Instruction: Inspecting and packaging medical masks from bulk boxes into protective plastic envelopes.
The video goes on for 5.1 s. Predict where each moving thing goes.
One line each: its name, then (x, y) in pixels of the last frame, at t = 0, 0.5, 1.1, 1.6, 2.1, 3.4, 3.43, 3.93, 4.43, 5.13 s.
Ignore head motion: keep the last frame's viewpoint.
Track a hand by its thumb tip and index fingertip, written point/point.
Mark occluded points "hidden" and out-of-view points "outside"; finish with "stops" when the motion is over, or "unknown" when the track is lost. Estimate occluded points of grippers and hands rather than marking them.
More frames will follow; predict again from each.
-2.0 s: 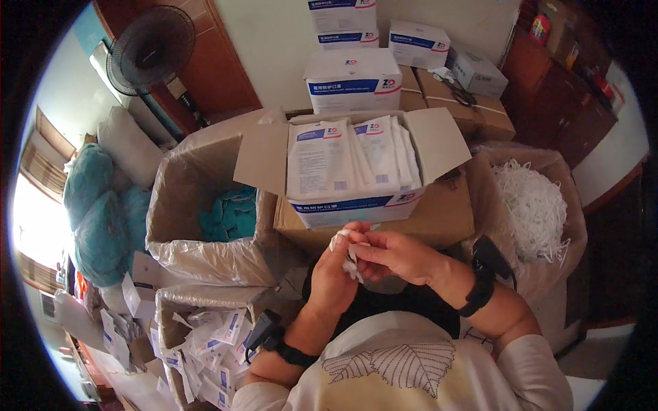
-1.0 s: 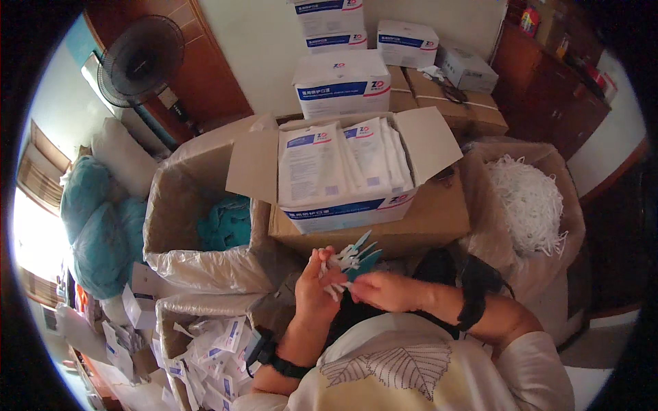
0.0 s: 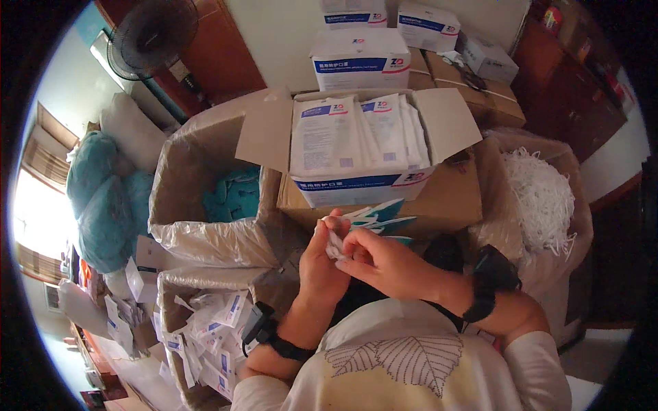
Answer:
bunch of teal masks: (378, 219) (366, 220) (363, 222) (364, 217) (362, 228) (365, 255) (365, 258) (368, 262) (328, 238) hidden
bunch of white ear straps: (334, 242) (349, 247) (346, 245) (332, 241) (343, 251) (331, 268) (331, 269) (332, 275) (294, 250) (339, 249)
left hand: (317, 221)/(335, 211) (330, 227)/(347, 222) (338, 229)/(353, 220) (308, 219)/(322, 221) (326, 226)/(346, 220) (307, 232)/(314, 249) (308, 234)/(315, 251) (298, 238)/(311, 255) (268, 227)/(277, 228) (316, 228)/(334, 229)
right hand: (346, 261)/(352, 255) (363, 237)/(361, 256) (357, 243)/(356, 255) (362, 249)/(370, 264) (346, 258)/(345, 275) (380, 299)/(389, 299) (383, 301)/(392, 301) (403, 308)/(412, 308) (392, 265)/(392, 278) (347, 234)/(348, 238)

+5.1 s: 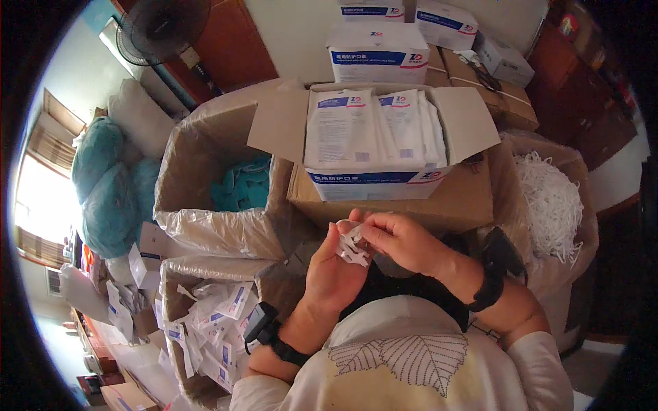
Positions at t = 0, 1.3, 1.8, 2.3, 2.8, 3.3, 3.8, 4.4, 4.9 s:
bunch of teal masks: hidden (370, 232) (338, 213) (315, 217) (295, 221) (362, 215) (371, 227) (346, 265) (372, 260)
bunch of white ear straps: (352, 247) (327, 240) (311, 233) (288, 225) (329, 233) (336, 241) (335, 248) (314, 267) (343, 263)
left hand: (328, 224)/(347, 225) (294, 209)/(321, 218) (263, 196)/(290, 205) (258, 200)/(270, 202) (300, 209)/(313, 224) (310, 214)/(331, 227) (305, 218)/(321, 228) (287, 237)/(299, 249) (313, 230)/(329, 241)
right hand: (361, 232)/(361, 236) (354, 274)/(359, 281) (354, 279)/(364, 277) (360, 257)/(358, 274) (348, 225)/(349, 233) (352, 237)/(337, 244) (353, 258)/(358, 270) (429, 274)/(426, 283) (393, 266)/(398, 225)

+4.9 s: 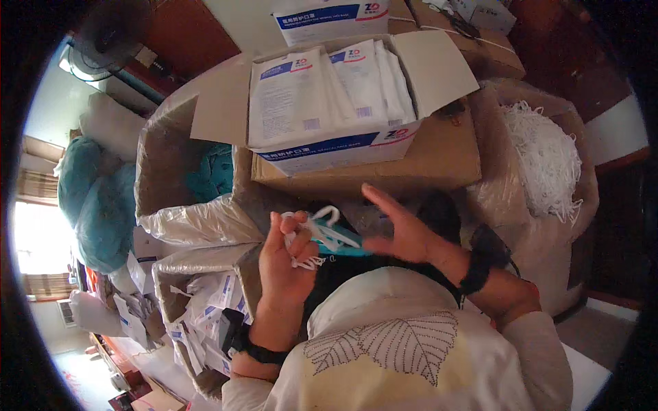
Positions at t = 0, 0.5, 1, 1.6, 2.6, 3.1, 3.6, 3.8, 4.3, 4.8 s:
bunch of teal masks: (337, 239) (304, 214) (363, 267) (363, 268) (336, 274) (315, 271) (340, 260) (355, 283) (360, 276) (377, 282)
bunch of white ear straps: (305, 247) (339, 235) (364, 225) (344, 229) (331, 242) (348, 213) (365, 245) (362, 252) (372, 263) (414, 291)
left hand: (269, 214)/(285, 225) (302, 204)/(321, 203) (324, 258)/(338, 253) (338, 235)/(337, 241) (328, 249)/(339, 255) (312, 216)/(358, 231) (294, 234)/(304, 225) (352, 252)/(348, 237) (353, 240)/(348, 248) (362, 253)/(359, 265)
right hand: (366, 241)/(370, 193) (338, 236)/(346, 196) (368, 250)/(364, 240) (353, 241)/(356, 239) (473, 301)/(471, 298) (372, 240)/(365, 218) (366, 254)/(362, 240) (364, 257)/(360, 246) (372, 269)/(381, 268) (425, 309)/(426, 302)

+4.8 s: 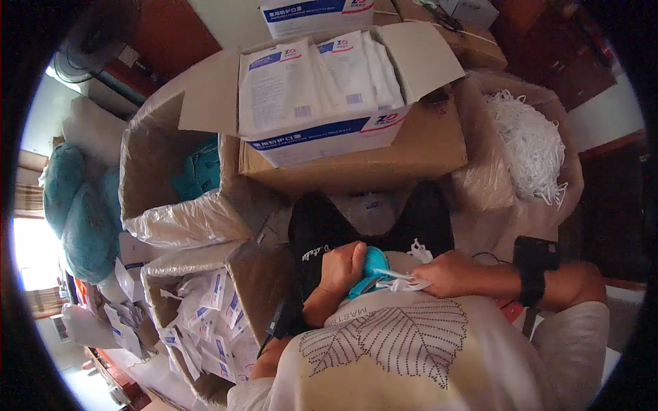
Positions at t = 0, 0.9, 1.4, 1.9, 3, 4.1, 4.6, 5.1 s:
bunch of teal masks: (371, 270) (172, 173) hidden hidden hidden hidden hidden hidden
bunch of white ear straps: (409, 275) (498, 184) hidden hidden hidden hidden hidden hidden
stack of white mask pouches: (279, 87) (279, 87) (279, 87) (278, 80) (300, 135) (350, 273) (349, 276) (356, 280)
left hand: (354, 241)/(351, 254) (171, 183)/(178, 177) (206, 171)/(210, 163) (290, 124)/(268, 105) (259, 158)/(276, 134) (336, 239)/(333, 239) (339, 235)/(343, 241) (343, 233)/(340, 238)
right hand: (422, 292)/(423, 285) (523, 148)/(518, 157) (543, 70)/(536, 68) (325, 95)/(333, 93) (375, 152)/(384, 143) (354, 239)/(360, 229) (357, 255)/(363, 248) (343, 259)/(349, 249)

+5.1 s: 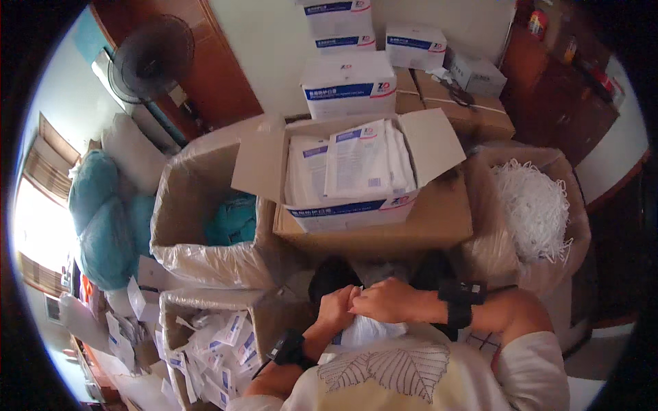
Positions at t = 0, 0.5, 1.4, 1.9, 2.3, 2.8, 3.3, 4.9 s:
stack of white mask pouches: (365, 331) (363, 327) (348, 330) (336, 324) (334, 327) (331, 325) (287, 285) (226, 374)
bunch of teal masks: hidden (377, 314) (367, 320) (372, 318) (369, 331) (365, 329) (393, 182) (346, 168)
left hand: (358, 292)/(355, 296) (364, 291)/(364, 298) (333, 291)/(331, 296) (323, 290)/(327, 293) (319, 296)/(321, 298) (314, 293)/(315, 298) (248, 304)/(243, 298) (229, 393)/(226, 395)
right hand: (355, 312)/(362, 305) (377, 340)/(389, 333) (372, 302)/(370, 293) (374, 279)/(380, 289) (362, 316)/(366, 305) (364, 312)/(365, 302) (405, 195)/(386, 189) (373, 188)/(352, 172)

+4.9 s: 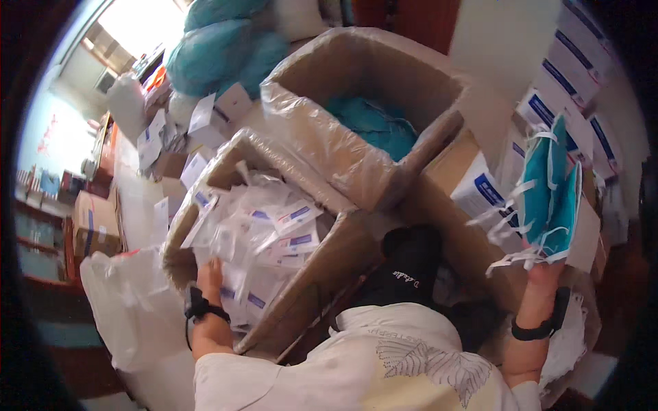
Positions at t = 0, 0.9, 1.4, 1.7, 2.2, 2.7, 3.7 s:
bunch of teal masks: (548, 195) (512, 284) (507, 318) (502, 314) (501, 299) (545, 308) (485, 293)
left hand: (222, 266)/(217, 264) (507, 240)/(516, 218) (485, 296)/(491, 288) (478, 299)/(486, 291) (477, 260)/(479, 268) (490, 249)/(487, 263) (480, 260)/(483, 261)
right hand: (552, 230)/(548, 202) (531, 296)/(537, 288) (525, 322)/(532, 315) (522, 317)/(528, 307) (524, 304)/(528, 294) (563, 292)/(552, 276) (501, 295)/(507, 289)

